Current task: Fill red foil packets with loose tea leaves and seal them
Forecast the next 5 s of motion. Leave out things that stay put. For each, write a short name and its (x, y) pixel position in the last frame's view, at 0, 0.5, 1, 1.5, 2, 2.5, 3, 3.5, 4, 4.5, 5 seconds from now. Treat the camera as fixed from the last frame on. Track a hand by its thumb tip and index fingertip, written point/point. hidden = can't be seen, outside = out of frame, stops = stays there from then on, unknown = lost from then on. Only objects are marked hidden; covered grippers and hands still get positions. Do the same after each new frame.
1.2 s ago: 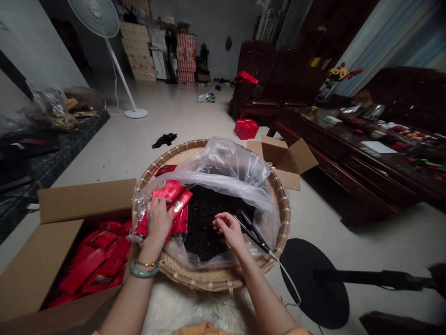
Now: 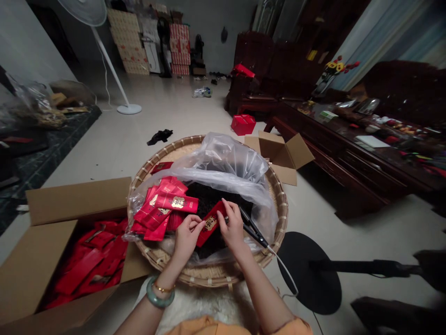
red foil packet with gold label: (211, 222) (212, 224) (207, 226) (208, 228) (212, 229) (211, 232) (213, 233) (210, 232) (218, 227) (217, 234) (214, 232)
left hand: (206, 222)/(201, 223) (207, 224)/(205, 221) (202, 221)/(200, 219) (203, 223)/(202, 222) (208, 228)/(209, 227) (205, 227)/(210, 231) (210, 233)/(216, 227) (216, 227)/(218, 220) (219, 225)/(225, 222) (218, 230)/(223, 226) (205, 220)/(209, 228)
right hand: (221, 212)/(222, 197) (224, 214)/(224, 200) (221, 221)/(217, 208) (223, 216)/(222, 217) (223, 220)/(219, 218) (222, 230)/(219, 227) (220, 229)/(221, 237) (215, 236)/(215, 237) (221, 235)/(220, 238) (216, 244)/(216, 244) (223, 239)/(218, 237)

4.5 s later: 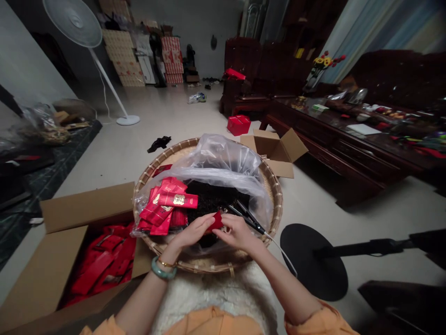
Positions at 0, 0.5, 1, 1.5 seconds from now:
left hand: (216, 219)/(221, 217) (203, 211)/(209, 220) (202, 207)/(208, 220) (210, 234)/(210, 210)
right hand: (214, 230)/(214, 231) (220, 226)/(216, 226) (220, 218)/(209, 223) (216, 218)/(208, 228)

